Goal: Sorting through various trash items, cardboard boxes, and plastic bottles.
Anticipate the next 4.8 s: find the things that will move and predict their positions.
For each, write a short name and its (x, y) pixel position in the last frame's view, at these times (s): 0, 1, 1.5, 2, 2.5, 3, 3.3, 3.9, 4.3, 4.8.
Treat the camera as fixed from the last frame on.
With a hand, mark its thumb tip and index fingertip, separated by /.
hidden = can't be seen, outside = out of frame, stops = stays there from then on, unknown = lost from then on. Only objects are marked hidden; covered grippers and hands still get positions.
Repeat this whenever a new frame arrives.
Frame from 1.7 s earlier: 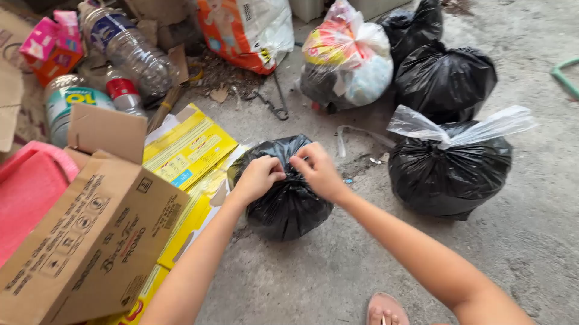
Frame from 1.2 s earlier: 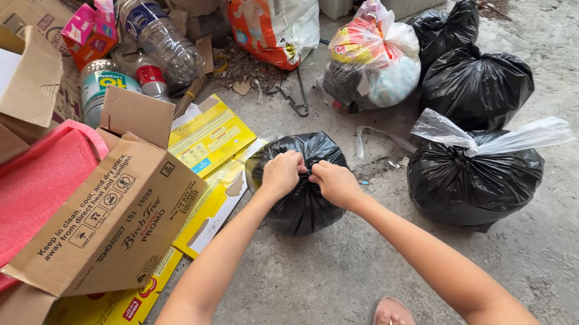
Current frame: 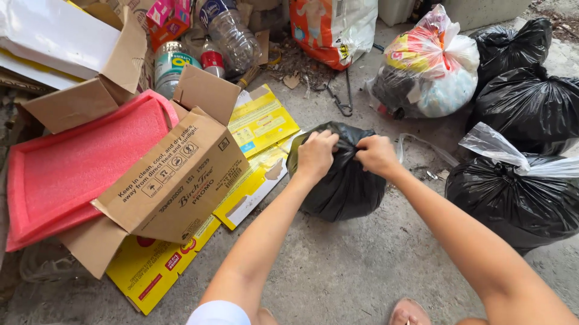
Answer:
small knotted black trash bag: (338, 173) (363, 124) (357, 124) (345, 119) stops
brown Birch Tree cardboard box: (167, 176) (167, 176) (167, 176) (164, 178) (188, 179) (195, 181) (189, 172) (201, 187) stops
red plastic trays: (86, 167) (86, 167) (86, 167) (86, 167) (86, 167) (86, 167) (57, 145) (0, 15) outside outside
left hand: (333, 145)/(333, 144) (335, 141)/(333, 130) (323, 151)/(316, 139) (213, 130)/(208, 137) (179, 216)/(177, 205) (108, 197)/(87, 164) (62, 135)/(46, 111) outside outside outside
right hand: (358, 155)/(356, 152) (362, 104)/(365, 103) (347, 109)/(355, 106) (249, 106)/(263, 107) (159, 150)/(162, 141) (201, 181)/(186, 168) (158, 147)/(142, 112) (88, 77)/(77, 20) outside outside

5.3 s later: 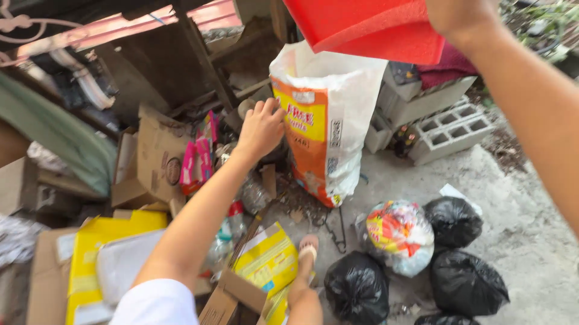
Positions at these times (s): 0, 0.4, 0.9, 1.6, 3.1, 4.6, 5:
brown Birch Tree cardboard box: (233, 305) hidden hidden hidden hidden outside outside
red plastic trays: (300, 97) (338, 24) (316, 61) (316, 111) (323, 131) hidden hidden
orange and white diaper sack: (324, 126) (324, 125) (321, 99) (318, 88) (322, 120) (329, 112) (329, 112)
left hand: (281, 127)/(283, 115) (311, 115)/(306, 89) (297, 124)/(304, 115) (285, 115)/(290, 114) (334, 164)/(342, 160) outside outside

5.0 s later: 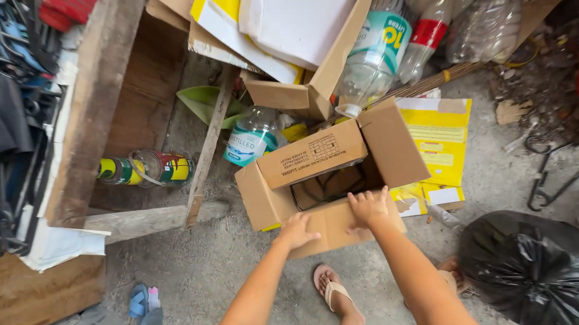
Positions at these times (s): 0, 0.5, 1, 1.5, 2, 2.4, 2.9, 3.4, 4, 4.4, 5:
brown Birch Tree cardboard box: (327, 181) (327, 182) (394, 138) hidden hidden hidden hidden hidden hidden hidden hidden
tangled green strap: (326, 188) (326, 188) (326, 188) (326, 188) outside hidden hidden hidden hidden hidden hidden
left hand: (317, 234)/(308, 215) (310, 228)/(318, 218) (293, 176)/(334, 148) outside outside unknown
right hand: (344, 227)/(350, 194) (361, 216)/(356, 213) (514, 234)/(493, 220) unknown

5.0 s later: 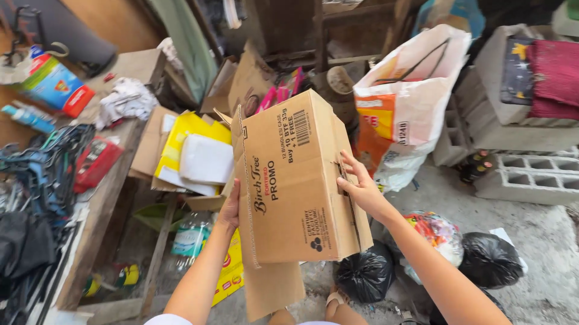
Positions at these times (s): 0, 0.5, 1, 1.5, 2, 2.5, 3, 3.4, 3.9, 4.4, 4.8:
brown Birch Tree cardboard box: (299, 185) (211, 210) (181, 216) (206, 229) (203, 217) (194, 210) (183, 174) (152, 165) (128, 174) (162, 187) (187, 177)
left hand: (237, 180)/(260, 179) (152, 221)/(182, 214) (156, 179)/(112, 169) (165, 203)/(148, 181) (128, 221)/(123, 214) (161, 197)/(141, 174) (138, 170)/(141, 169) (53, 174)/(59, 167) (64, 168)/(68, 162) (129, 178)/(125, 170) (186, 174)/(189, 162)
right hand: (339, 180)/(343, 152) (254, 191)/(254, 175) (189, 199)/(189, 191) (204, 194)/(207, 194) (238, 154)/(238, 148) (189, 157)/(182, 151) (244, 175)/(273, 142) (262, 166)/(265, 140) (205, 136)/(216, 105) (142, 127)/(157, 150) (158, 138)/(180, 147)

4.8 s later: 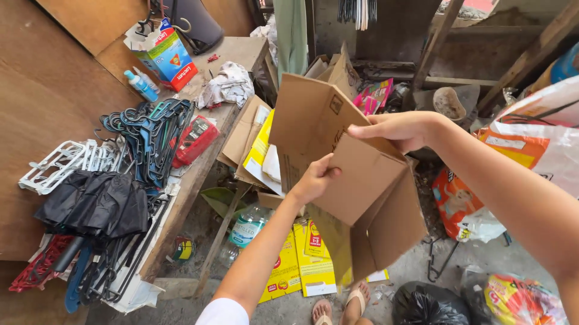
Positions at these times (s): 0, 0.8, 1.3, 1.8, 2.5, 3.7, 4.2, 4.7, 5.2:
brown Birch Tree cardboard box: (348, 176) (347, 122) (309, 108) (279, 109) (270, 123) (277, 113) (277, 119) (275, 129) (270, 133)
folded white sheets: (272, 164) (284, 146) (285, 151) (272, 135) hidden hidden hidden hidden hidden
left hand: (340, 172)/(346, 160) (284, 152)/(277, 145) (286, 162)/(268, 151) (274, 146)/(266, 144) (276, 132)/(272, 133) (243, 79)/(261, 91) (261, 100)/(264, 79) (254, 124)/(260, 107) (251, 127)/(252, 110)
right hand: (351, 131)/(348, 143) (367, 116)/(371, 106) (320, 100)/(325, 87) (285, 108)/(294, 99) (287, 106)/(296, 107) (305, 145)/(311, 156) (298, 142)/(310, 141) (297, 149)/(309, 145) (302, 132)/(312, 133)

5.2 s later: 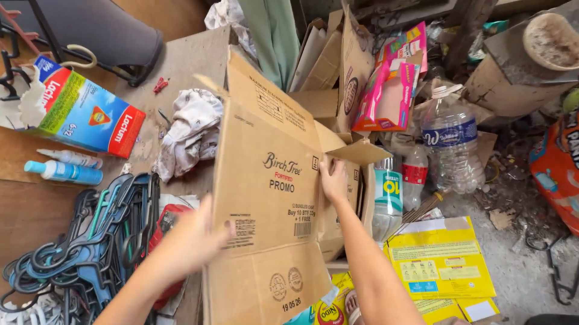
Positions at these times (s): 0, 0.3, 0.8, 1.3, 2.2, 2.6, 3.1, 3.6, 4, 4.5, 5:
brown Birch Tree cardboard box: (271, 194) (281, 197) (289, 204) (282, 234) (292, 223) (291, 242) (295, 243) (296, 261) (299, 268) (323, 260) (306, 244)
left hand: (233, 224)/(225, 185) (253, 210)/(236, 169) (267, 217)/(252, 180) (271, 184)/(285, 169) (251, 227)/(284, 209) (229, 257)/(258, 232) (248, 297)/(282, 266) (317, 281)/(349, 266) (365, 218)/(379, 217) (329, 248)/(323, 226) (314, 220)/(304, 206)
right hand: (322, 162)/(336, 155) (318, 174)/(334, 162) (313, 181)/(329, 165) (328, 183)/(352, 165) (354, 157)/(344, 147) (345, 208)/(341, 199) (359, 212)/(350, 188) (335, 230)/(343, 206) (350, 234)/(364, 206) (345, 225)/(348, 223) (340, 226)/(346, 213)

